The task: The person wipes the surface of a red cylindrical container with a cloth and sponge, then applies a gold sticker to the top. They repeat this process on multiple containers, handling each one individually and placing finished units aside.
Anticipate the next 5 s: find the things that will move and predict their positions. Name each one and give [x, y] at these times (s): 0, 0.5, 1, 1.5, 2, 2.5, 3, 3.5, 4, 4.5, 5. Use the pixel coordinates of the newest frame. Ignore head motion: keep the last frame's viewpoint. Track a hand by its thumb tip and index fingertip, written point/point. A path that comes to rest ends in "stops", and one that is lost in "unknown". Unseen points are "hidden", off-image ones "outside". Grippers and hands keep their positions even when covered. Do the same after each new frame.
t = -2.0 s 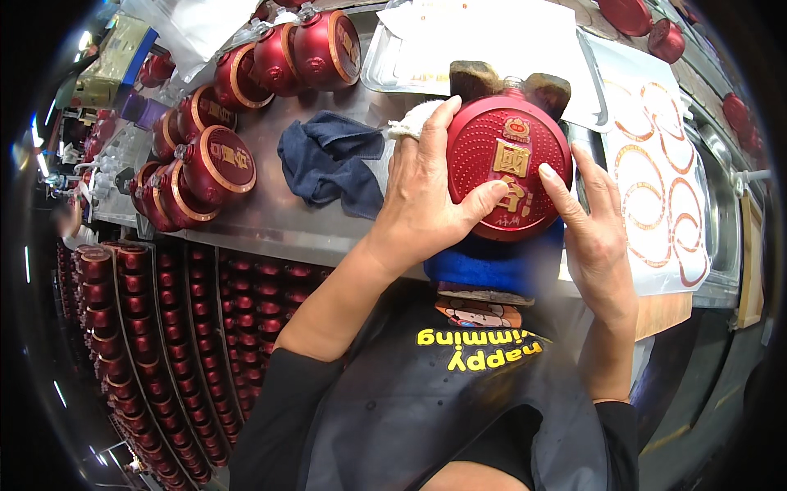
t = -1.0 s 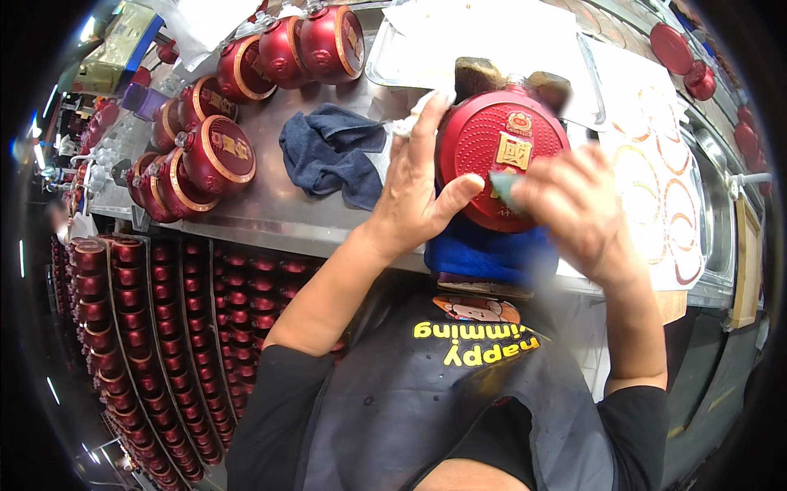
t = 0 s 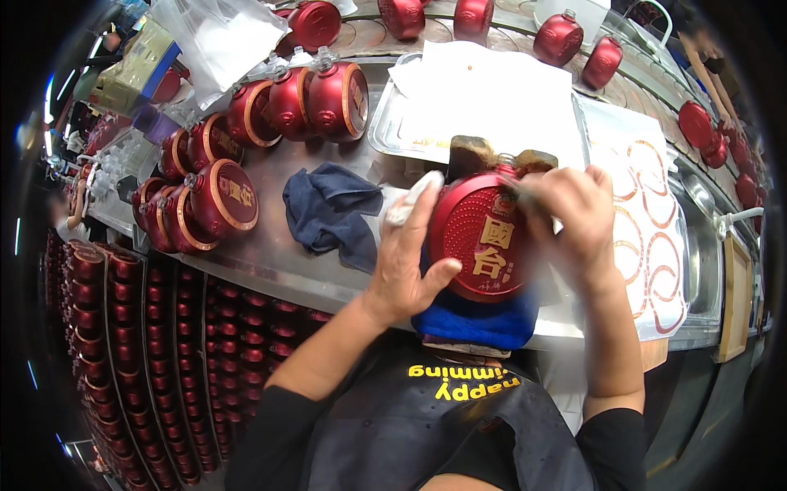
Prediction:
red round bottle with gold characters: [486, 236] [485, 235] [500, 233] [486, 237] [474, 242] [470, 237] [467, 233] [464, 234] [453, 243] [463, 235] [470, 237]
white wiping cloth: [412, 200] [405, 240] [485, 261] [438, 286] [420, 288] [417, 274] [417, 261] [414, 262] [403, 271] [411, 262] [417, 263]
green scraper card: [519, 190] [521, 250] [575, 296] [543, 283] stops
curved gold ring sticker: [648, 166] [648, 166] [648, 166] [648, 166] [649, 160] [662, 160] [682, 171] [671, 173] [665, 169] [678, 177] [674, 187]
left hand: [467, 271]/[439, 184] [448, 281]/[417, 201] [483, 315]/[505, 271] [452, 330]/[463, 298] [438, 319]/[448, 301] [430, 301]/[442, 285] [424, 292]/[437, 269] [420, 295]/[434, 270] [405, 297]/[422, 273] [413, 288]/[429, 263] [424, 294]/[438, 272]
right hand: [524, 208]/[525, 200] [506, 286]/[500, 279] [579, 300]/[581, 279] [651, 165]/[668, 173] [654, 167]/[664, 173] [656, 168]/[661, 178] [673, 170]/[674, 177] [665, 182]/[665, 182] [655, 168]/[656, 182] [673, 173]/[675, 178] [687, 181]/[682, 184]

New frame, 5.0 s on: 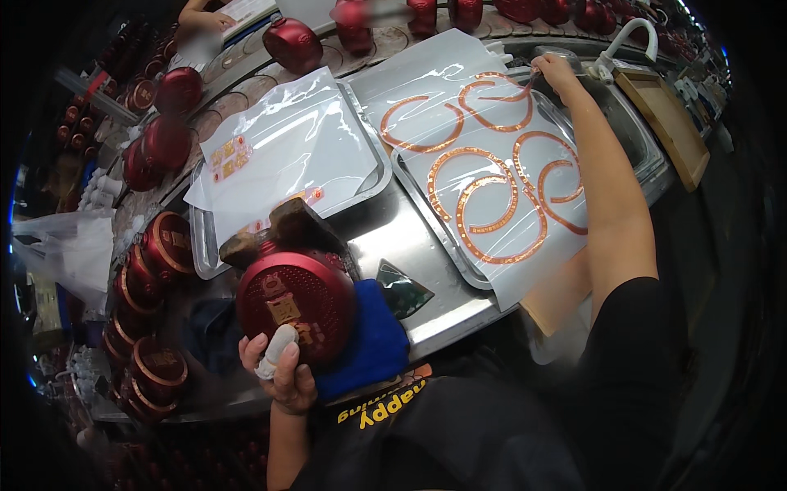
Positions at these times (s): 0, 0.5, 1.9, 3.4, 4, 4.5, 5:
red round bottle with gold characters: [296, 307] [295, 310] [261, 335] [278, 323] stops
white wiping cloth: [277, 350] [278, 358] hidden [214, 256] [216, 248] stops
curved gold ring sticker: [498, 83] [500, 82] [303, 451] [237, 289] [238, 281] stops
left hand: [303, 367]/[295, 347] [305, 375]/[294, 353] [371, 362]/[366, 349] [265, 264]/[257, 272] [270, 258]/[258, 265] stops
right hand: [533, 57]/[530, 64] [520, 67]/[535, 75] [445, 279]/[446, 276] [308, 249]/[337, 245] [321, 253]/[292, 239] [317, 268]/[292, 242] [317, 267]/[289, 243]

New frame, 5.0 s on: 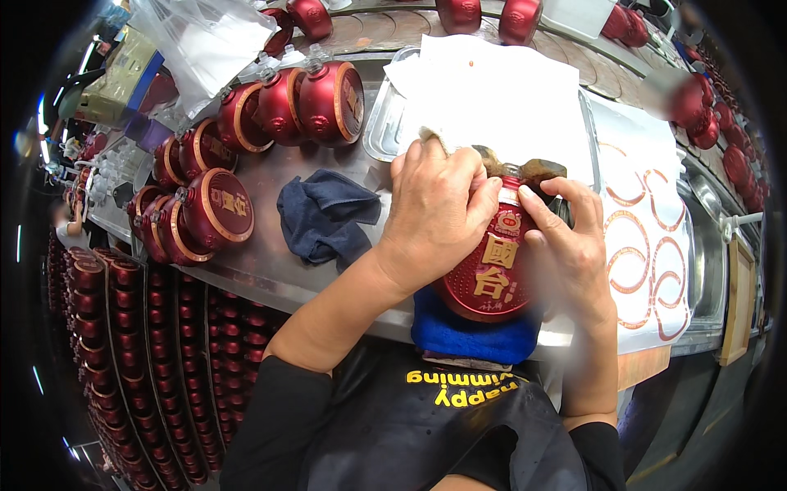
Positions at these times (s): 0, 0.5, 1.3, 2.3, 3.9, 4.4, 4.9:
red round bottle with gold characters: [492, 255] [491, 256] [490, 258] [477, 257] [470, 258] stops
white wiping cloth: [437, 136] [439, 137] [426, 140] [402, 187] [388, 242] [387, 239] [423, 208]
curved gold ring sticker: [509, 196] [509, 197] [507, 196] [469, 204] [457, 220] stops
left hand: [490, 188]/[475, 184] [491, 189]/[474, 184] [485, 190]/[463, 189] [449, 229]/[431, 232] [451, 280]/[429, 282] [452, 270]/[432, 208] [440, 227]/[439, 190]
right hand: [529, 231]/[526, 195] [526, 237]/[525, 202] [523, 234]/[528, 202] [514, 237]/[512, 193] [520, 227]/[516, 186] stops

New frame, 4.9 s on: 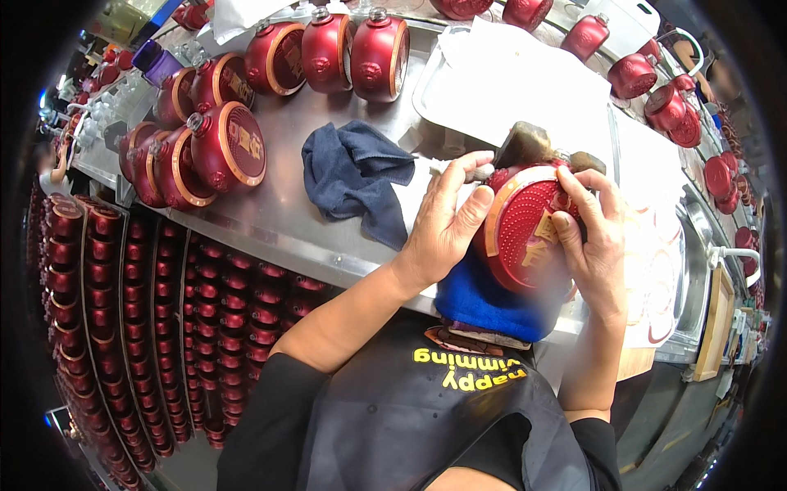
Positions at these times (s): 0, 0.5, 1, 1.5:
white wiping cloth: [473, 174] [459, 146] [464, 139] [463, 139]
curved gold ring sticker: [507, 190] [525, 178] [533, 177] [519, 182]
left hand: [493, 195]/[488, 161] [518, 179]/[508, 167] [529, 171]/[515, 167] [519, 167]/[517, 163]

